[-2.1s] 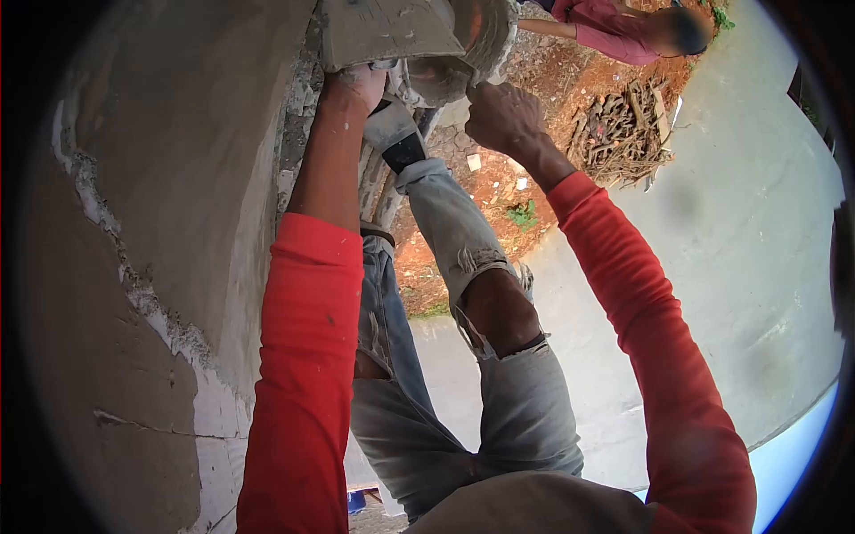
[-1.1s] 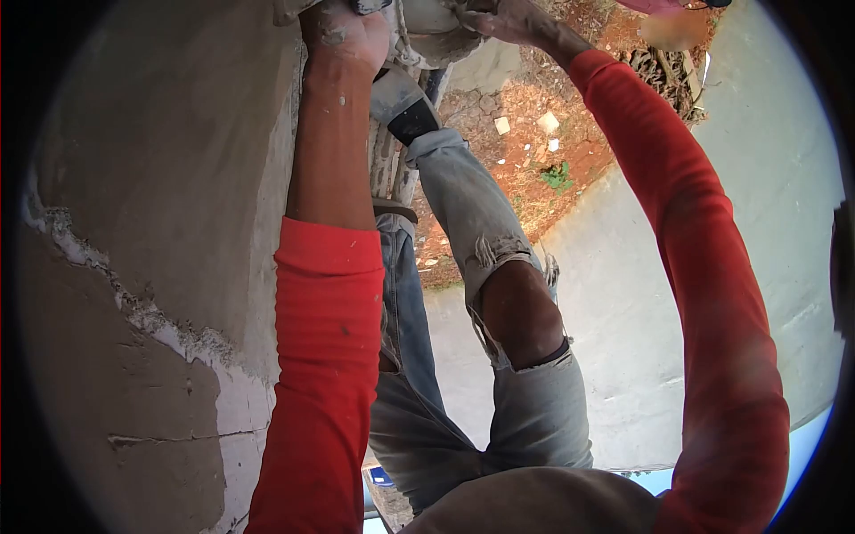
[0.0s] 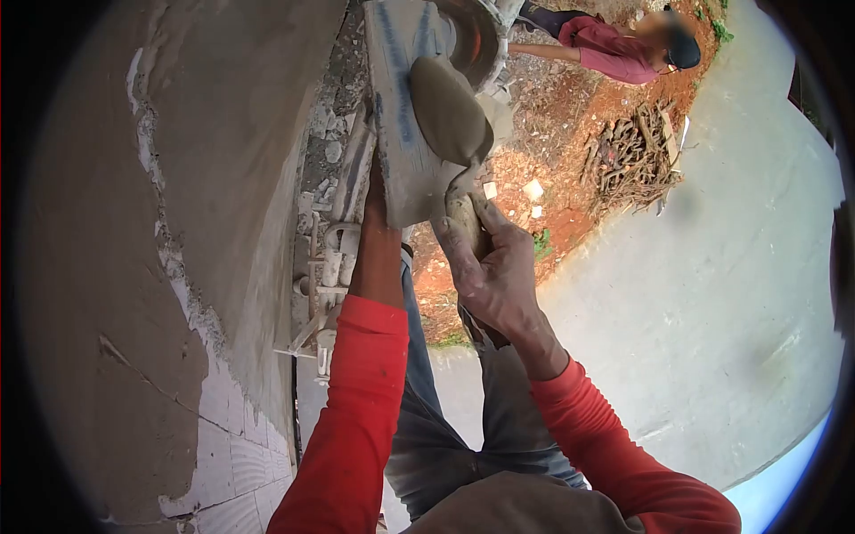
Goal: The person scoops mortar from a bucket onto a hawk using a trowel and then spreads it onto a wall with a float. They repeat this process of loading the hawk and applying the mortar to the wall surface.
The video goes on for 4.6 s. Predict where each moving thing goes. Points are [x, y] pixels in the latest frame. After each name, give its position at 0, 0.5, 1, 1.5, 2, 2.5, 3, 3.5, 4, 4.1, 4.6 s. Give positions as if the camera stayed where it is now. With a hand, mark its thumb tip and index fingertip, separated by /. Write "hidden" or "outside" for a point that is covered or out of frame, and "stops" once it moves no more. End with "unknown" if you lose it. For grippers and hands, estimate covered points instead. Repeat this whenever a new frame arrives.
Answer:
rectangular steel plastering float with dark handle: [407, 107] [426, 116] [393, 120] [370, 244] hidden hidden hidden hidden hidden hidden hidden
pointed trowel with wooden handle: [465, 154] [488, 153] [518, 106] [556, 324] outside hidden hidden hidden hidden hidden hidden
left hand: [383, 138]/[406, 126] [396, 146]/[421, 137] [362, 124]/[392, 109] [284, 280]/[330, 239] unknown
right hand: [456, 221]/[459, 208] [452, 233]/[458, 212] [541, 154]/[509, 159] [478, 270]/[421, 229] unknown

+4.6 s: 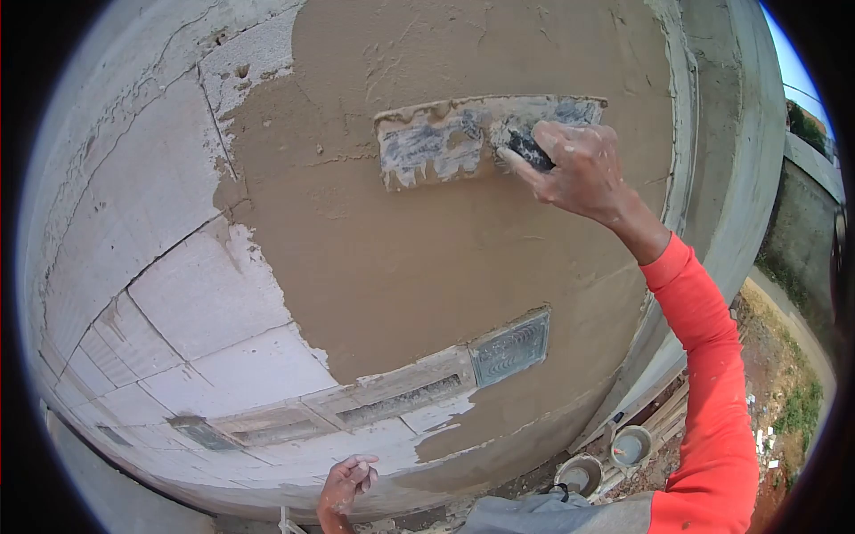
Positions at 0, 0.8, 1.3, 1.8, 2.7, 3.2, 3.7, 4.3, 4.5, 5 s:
rectangular steel plastering float with dark handle: [488, 136] [500, 5] [304, 43] [371, 12] outside [440, 254] [383, 17] [482, 263] [480, 203] [605, 53]
left hand: [367, 468]/[376, 463] [443, 420]/[457, 418] [416, 423]/[430, 417] [378, 435]/[393, 430] [354, 429]/[370, 417] [360, 490]/[369, 488] [381, 436]/[389, 432] [397, 455]/[407, 454] [415, 433]/[422, 429] [442, 419]/[452, 418]
right hand: [516, 152]/[551, 153] [506, 14]/[539, 21] [329, 37]/[361, 27] outside outside [466, 261]/[490, 260] [413, 20]/[447, 18] [501, 269]/[531, 275] [498, 220]/[528, 228] [591, 17]/[606, 24]

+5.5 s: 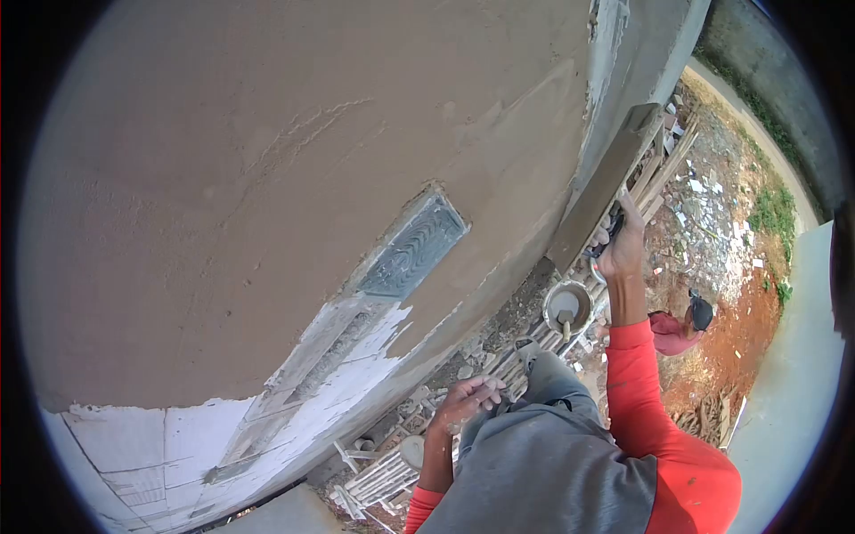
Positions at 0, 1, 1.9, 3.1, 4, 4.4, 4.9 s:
rectangular steel plastering float with dark handle: [607, 187] [501, 337] [558, 302] [527, 314] [552, 320] [549, 318] [535, 328]
pointed trowel with wooden handle: [566, 322] [566, 322] [591, 312] [572, 319] [556, 342] [553, 344] [573, 316]
left hand: [493, 382]/[503, 387] [499, 361]/[493, 358] [561, 319]/[561, 307] [525, 328]/[523, 325] [539, 341]/[542, 336] [534, 331]/[542, 329] [513, 349]/[512, 344]
right hand: [626, 195]/[611, 195] [562, 344]/[571, 350] [591, 319]/[594, 315] [572, 330]/[574, 332] [565, 336]/[552, 336] [566, 338]/[554, 340] [575, 318]/[576, 326]

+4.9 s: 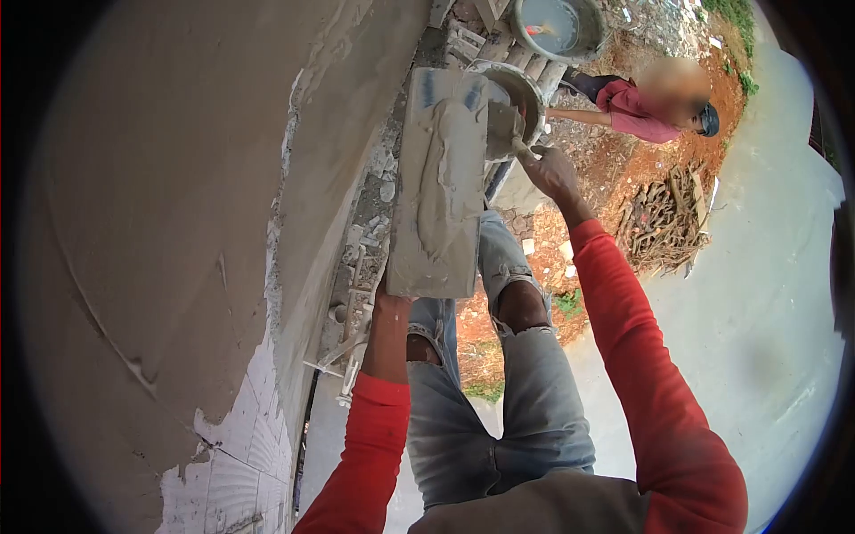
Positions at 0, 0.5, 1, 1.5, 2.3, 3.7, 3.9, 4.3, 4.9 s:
rectangular steel plastering float with dark handle: [441, 184] [383, 532] hidden hidden hidden hidden hidden hidden hidden
pointed trowel with wooden handle: [512, 139] [509, 152] [506, 166] [503, 179] stops
left hand: [411, 249]/[408, 230] [300, 479]/[332, 432] unknown
right hand: [522, 152]/[526, 164] outside unknown

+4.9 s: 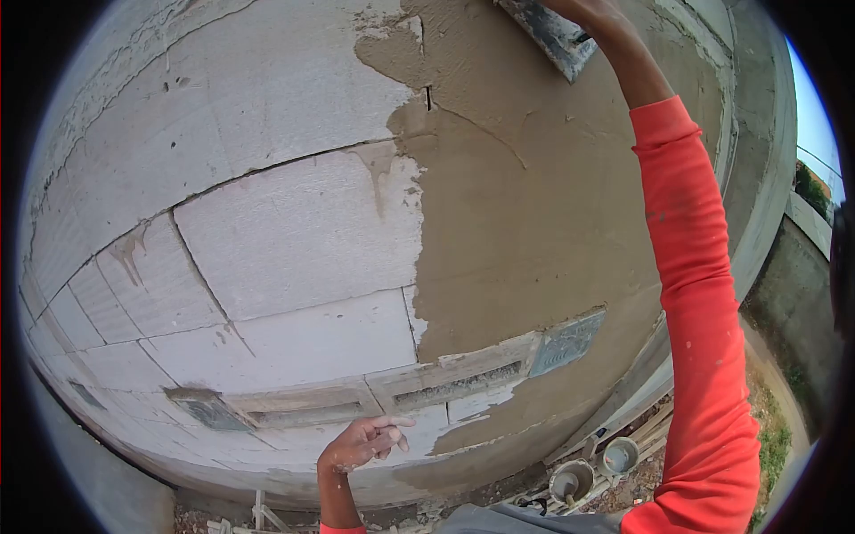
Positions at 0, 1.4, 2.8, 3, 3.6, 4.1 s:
rectangular steel plastering float with dark handle: [545, 24] [584, 128] [594, 154] [554, 160] [705, 187] [626, 403]
left hand: [398, 435]/[410, 426] [388, 450]/[406, 435] [385, 430]/[393, 413] [508, 399]/[520, 378] [438, 442]/[439, 436] [610, 426]/[623, 442]
right hand: outside [571, 101]/[579, 125] [607, 186]/[621, 198] [555, 185]/[573, 192] [705, 185]/[708, 203] [633, 398]/[625, 396]

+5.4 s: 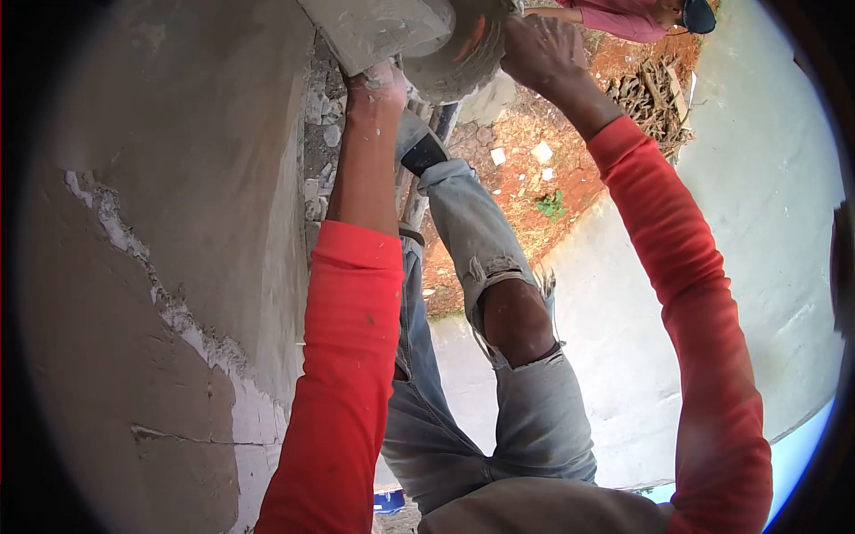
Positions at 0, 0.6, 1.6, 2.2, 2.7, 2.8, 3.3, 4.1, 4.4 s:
rectangular steel plastering float with dark handle: [374, 24] [386, 19] [311, 14] [421, 82] [428, 94] [415, 97] [334, 157] hidden hidden
pointed trowel with wooden handle: [505, 19] [480, 29] [438, 70] [482, 124] [522, 140] [524, 137] [456, 47] hidden hidden
left hand: [379, 45]/[363, 22] [403, 46]/[394, 18] [348, 69]/[326, 45] [397, 175]/[414, 152] [408, 190]/[424, 162] [402, 198]/[411, 167] [346, 255]/[354, 215] outside outside
right hand: [508, 49]/[509, 34] [497, 39]/[501, 18] [466, 101]/[461, 102] [480, 254]/[499, 207] [545, 325]/[555, 261] [579, 325]/[563, 284] [482, 86]/[482, 89] unknown

